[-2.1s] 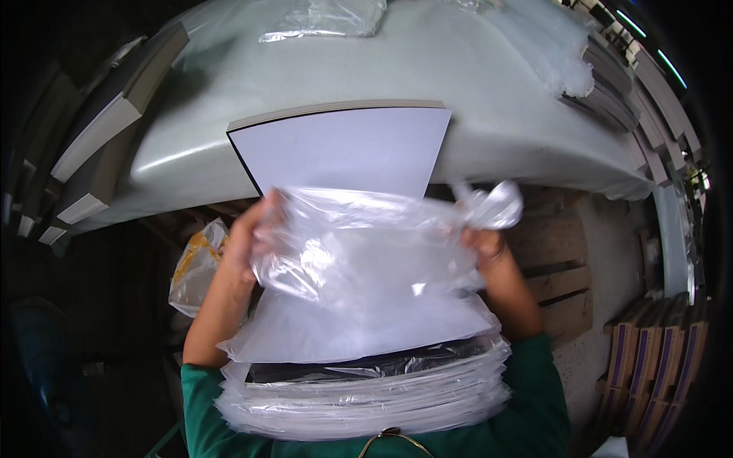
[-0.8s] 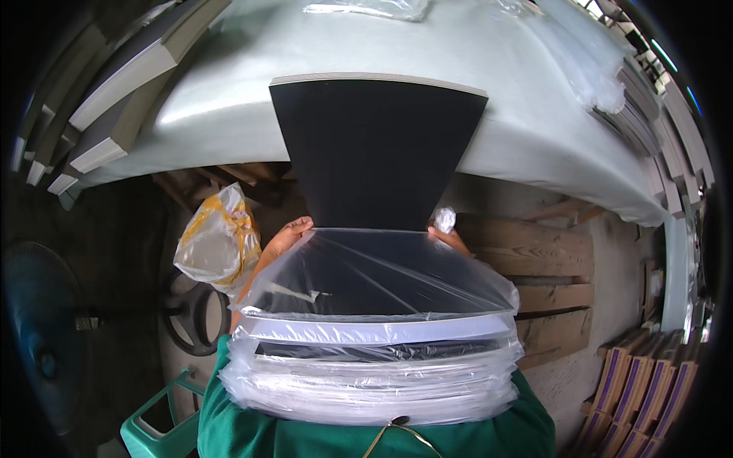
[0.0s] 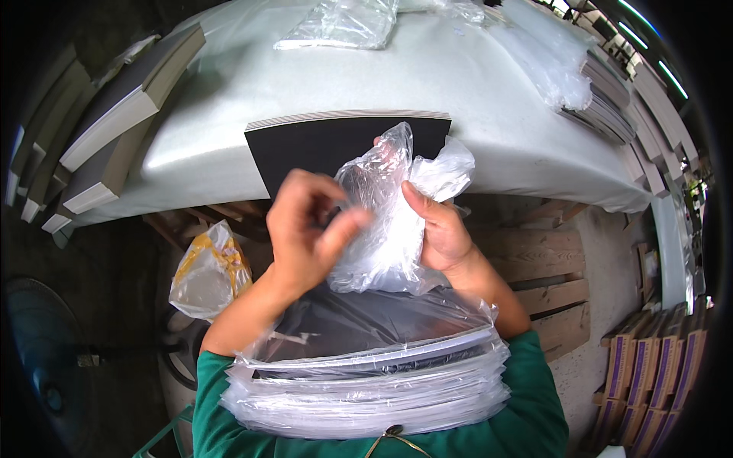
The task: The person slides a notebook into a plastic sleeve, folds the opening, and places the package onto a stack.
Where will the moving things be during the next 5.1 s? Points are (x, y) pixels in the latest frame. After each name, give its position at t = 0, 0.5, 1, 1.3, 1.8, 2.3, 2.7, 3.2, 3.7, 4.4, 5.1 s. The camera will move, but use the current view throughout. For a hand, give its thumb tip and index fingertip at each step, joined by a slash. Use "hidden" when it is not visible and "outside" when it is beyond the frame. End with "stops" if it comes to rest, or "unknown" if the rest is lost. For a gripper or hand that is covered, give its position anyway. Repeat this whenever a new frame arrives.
bunch of clear plastic sleeves: (395, 218) (396, 209) (393, 220) (394, 224) (405, 225) (404, 224) (474, 225) (507, 215) (437, 203) (470, 255) (419, 195)
black and white notebook: (321, 155) (321, 155) (321, 155) (321, 155) (321, 155) (321, 155) (321, 155) (321, 155) (343, 191) (357, 253) (362, 317)
clear plastic sleeve: hidden hidden hidden hidden hidden (366, 230) (346, 225) (398, 256) (340, 155) (357, 253) (362, 317)
left hand: (366, 212)/(351, 199) (357, 197)/(355, 208) (351, 200)/(351, 203) (343, 196)/(347, 203) (331, 185)/(335, 191) (324, 178)/(333, 197) (250, 204)/(273, 210) (297, 248)/(314, 253) (245, 175)/(251, 129) (287, 252)/(294, 249) (386, 227)/(375, 198)
right hand: (402, 192)/(379, 175) (385, 196)/(380, 178) (384, 198)/(379, 189) (399, 201)/(387, 191) (418, 190)/(415, 196) (409, 224)/(398, 217) (468, 226)/(453, 206) (486, 227)/(464, 201) (463, 154)/(449, 116) (427, 249)/(419, 243) (440, 163)/(367, 143)

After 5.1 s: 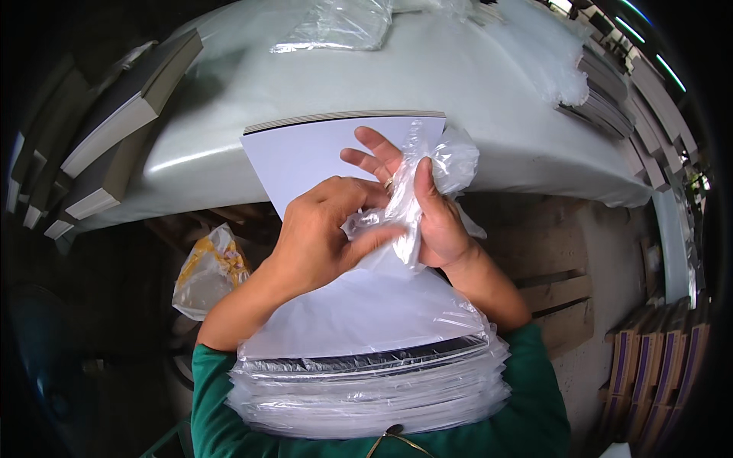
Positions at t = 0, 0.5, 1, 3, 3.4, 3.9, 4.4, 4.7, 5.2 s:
bunch of clear plastic sleeves: (415, 195) (404, 195) (404, 197) (475, 249) (462, 229) (388, 196) (386, 205) (380, 207) (401, 201)
black and white notebook: (321, 166) (321, 166) (321, 166) (355, 301) (360, 313) stops
left hand: (384, 227)/(372, 198) (344, 191)/(343, 198) (343, 194)/(340, 200) (288, 260)/(291, 257) (289, 256)/(290, 257) (312, 176)/(316, 183) (336, 200)/(334, 195) (337, 192)/(336, 202) (336, 215)/(344, 239)
right hand: (434, 162)/(363, 145) (376, 193)/(371, 178) (382, 192)/(375, 184) (431, 257)/(424, 252) (475, 201)/(458, 190) (360, 195)/(343, 153) (365, 190)/(359, 180) (367, 185)/(364, 173) (402, 185)/(391, 180)

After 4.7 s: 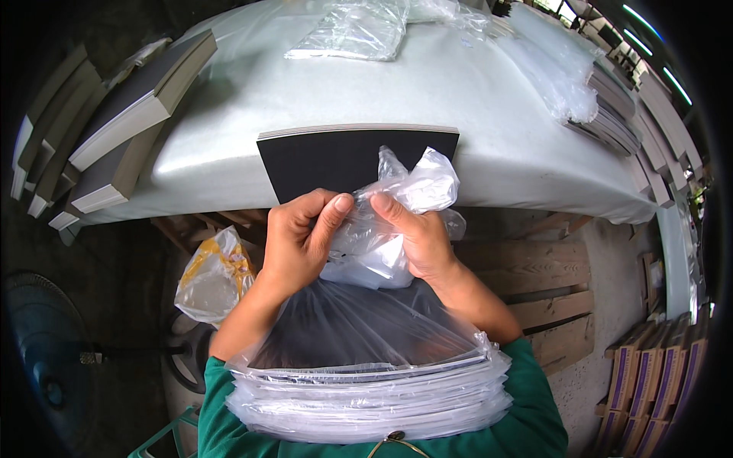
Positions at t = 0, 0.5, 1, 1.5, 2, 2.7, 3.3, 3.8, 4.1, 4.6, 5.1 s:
bunch of clear plastic sleeves: (392, 220) (412, 214) (466, 182) (454, 232) (483, 242) (456, 244) (408, 206) (384, 202) (391, 203) (394, 216) (485, 197)
black and white notebook: (349, 166) (349, 166) (349, 166) (349, 166) (355, 264) (367, 321) stops
clear plastic sleeve: hidden (378, 231) (378, 247) (355, 214) (355, 264) (367, 321) stops
left hand: (349, 203)/(347, 213) (348, 226)/(354, 250) (302, 248)/(311, 248) (231, 252)/(246, 232) (256, 275)/(261, 269) (302, 268)/(301, 271) (382, 234)/(370, 228) (342, 204)/(338, 197) (348, 207)/(346, 210) (343, 206)/(341, 219) (341, 277)/(344, 281)
right hand: (380, 198)/(377, 185) (414, 199)/(403, 193) (474, 186)/(465, 198) (468, 185)/(476, 176) (487, 237)/(487, 218) (453, 230)/(446, 224) (402, 205)/(366, 170) (378, 199)/(366, 188) (378, 197)/(365, 190) (387, 197)/(374, 189) (467, 211)/(455, 203)

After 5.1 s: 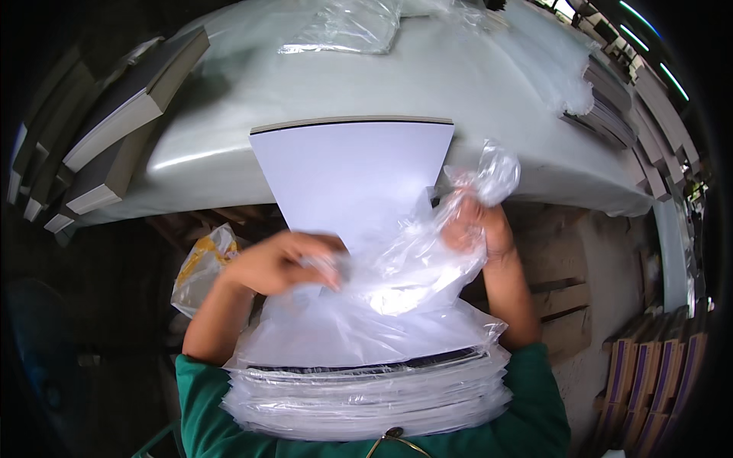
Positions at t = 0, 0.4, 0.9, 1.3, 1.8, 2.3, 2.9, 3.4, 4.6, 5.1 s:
bunch of clear plastic sleeves: (481, 189) (444, 229) (482, 182) (503, 235) (432, 245) (421, 206) (391, 216) (392, 214) (486, 195) (467, 181)
black and white notebook: (353, 183) (353, 183) (353, 183) (363, 272) (364, 311) stops
clear plastic sleeve: (401, 269) (356, 227) (361, 196) (367, 276) (365, 311) stops
clear plastic sleeve: hidden hidden hidden hidden hidden hidden hidden hidden (380, 220) (365, 239)
left hand: (337, 272)/(340, 276) (237, 189)/(261, 186) (255, 200)/(249, 191) (258, 290)/(262, 284) (296, 256)/(296, 259) (389, 227)/(374, 207) (343, 194)/(338, 207) (341, 196)/(341, 208) (299, 214)/(306, 217) (259, 275)/(285, 251)
right hand: (463, 203)/(450, 195) (445, 239)/(432, 232) (483, 162)/(492, 144) (490, 264)/(500, 243) (421, 251)/(419, 245) (437, 159)/(361, 143) (380, 195)/(370, 175) (380, 199)/(371, 188) (471, 205)/(456, 209) (446, 196)/(438, 169)

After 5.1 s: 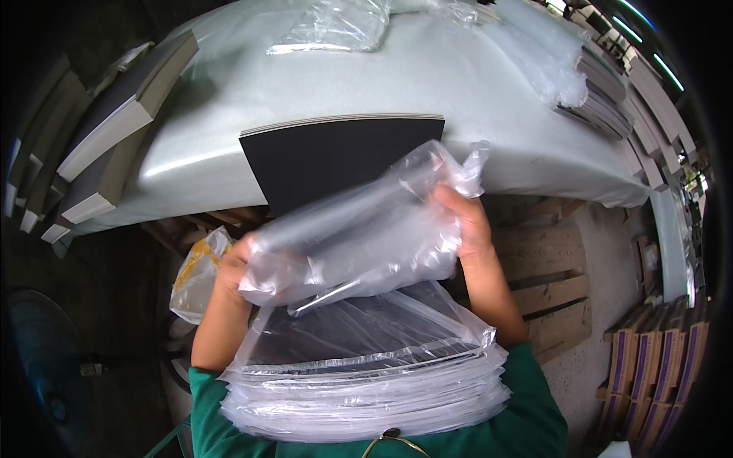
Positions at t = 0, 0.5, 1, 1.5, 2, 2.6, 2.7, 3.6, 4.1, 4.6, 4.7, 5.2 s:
bunch of clear plastic sleeves: (464, 177) (492, 212) (455, 267) (477, 220) (398, 198) (405, 204) (404, 204) (478, 183) (459, 247) (464, 216) (461, 212) (476, 253)
black and white notebook: (341, 166) (342, 225) (360, 238) (361, 319) stops
black and white notebook: hidden (350, 174) (350, 174) (350, 174) (350, 174) (350, 174) (350, 174) (350, 174) (350, 174) (350, 174) (346, 187) (359, 267)
clear plastic sleeve: (355, 240) (319, 222) (359, 238) (361, 319) stops
clear plastic sleeve: hidden hidden hidden hidden hidden hidden hidden (397, 245) (349, 225) (345, 156) (341, 165) (359, 267)
left hand: (255, 277)/(280, 252) (237, 232)/(242, 212) (276, 240)/(285, 239) (286, 250)/(285, 250) (362, 198)/(358, 201) (355, 203)/(348, 215) (349, 196)/(345, 203) (339, 271)/(343, 269) (261, 200)/(272, 209) (242, 163)/(239, 130) (238, 173)/(239, 146) (285, 252)/(288, 251)
right hand: (442, 193)/(434, 166) (470, 204)/(465, 173) (443, 244)/(431, 240) (495, 189)/(474, 169) (387, 188)/(367, 168) (386, 190)/(379, 180) (389, 189)/(379, 182) (456, 203)/(444, 176) (443, 258)/(413, 246) (464, 145)/(461, 115) (458, 159)/(443, 132) (425, 249)/(417, 245)

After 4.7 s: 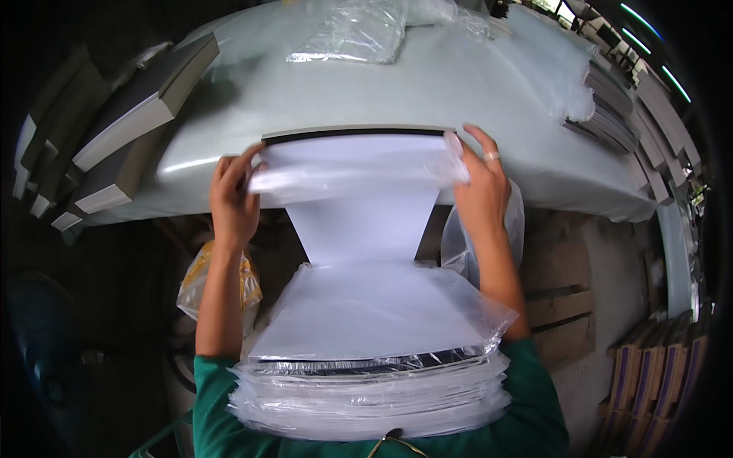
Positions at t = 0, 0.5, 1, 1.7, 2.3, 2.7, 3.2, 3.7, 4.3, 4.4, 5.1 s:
bunch of clear plastic sleeves: (470, 223) (483, 265) (472, 226) (421, 206) (419, 214) (415, 209) (419, 209) (493, 213) (456, 243) (454, 242) (496, 264)
black and white notebook: (361, 195) (368, 274) (372, 314) stops
black and white notebook: hidden (360, 168) (360, 168) (360, 168) (360, 168) (360, 168) (360, 168) (360, 168) (360, 168) (360, 168) (369, 250)
clear plastic sleeve: (357, 174) (368, 274) (372, 314) stops
clear plastic sleeve: hidden hidden hidden hidden hidden hidden (371, 207) (402, 232) (348, 228) (351, 224) (370, 251)
left hand: (256, 176)/(258, 150) (296, 256)/(299, 256) (314, 253)/(314, 250) (373, 216)/(367, 215) (377, 225)/(371, 217) (364, 206)/(359, 221) (324, 173)/(337, 202) (303, 239)/(321, 239) (216, 253)/(264, 221) (212, 245)/(257, 209) (278, 246)/(290, 234)
right hand: (469, 171)/(454, 145) (433, 259)/(426, 255) (489, 189)/(450, 170) (402, 202)/(387, 191) (395, 206)/(385, 202) (395, 203)/(388, 202) (410, 222)/(399, 215) (484, 188)/(470, 185) (448, 214)/(450, 199) (455, 204)/(459, 190) (496, 235)/(486, 216)

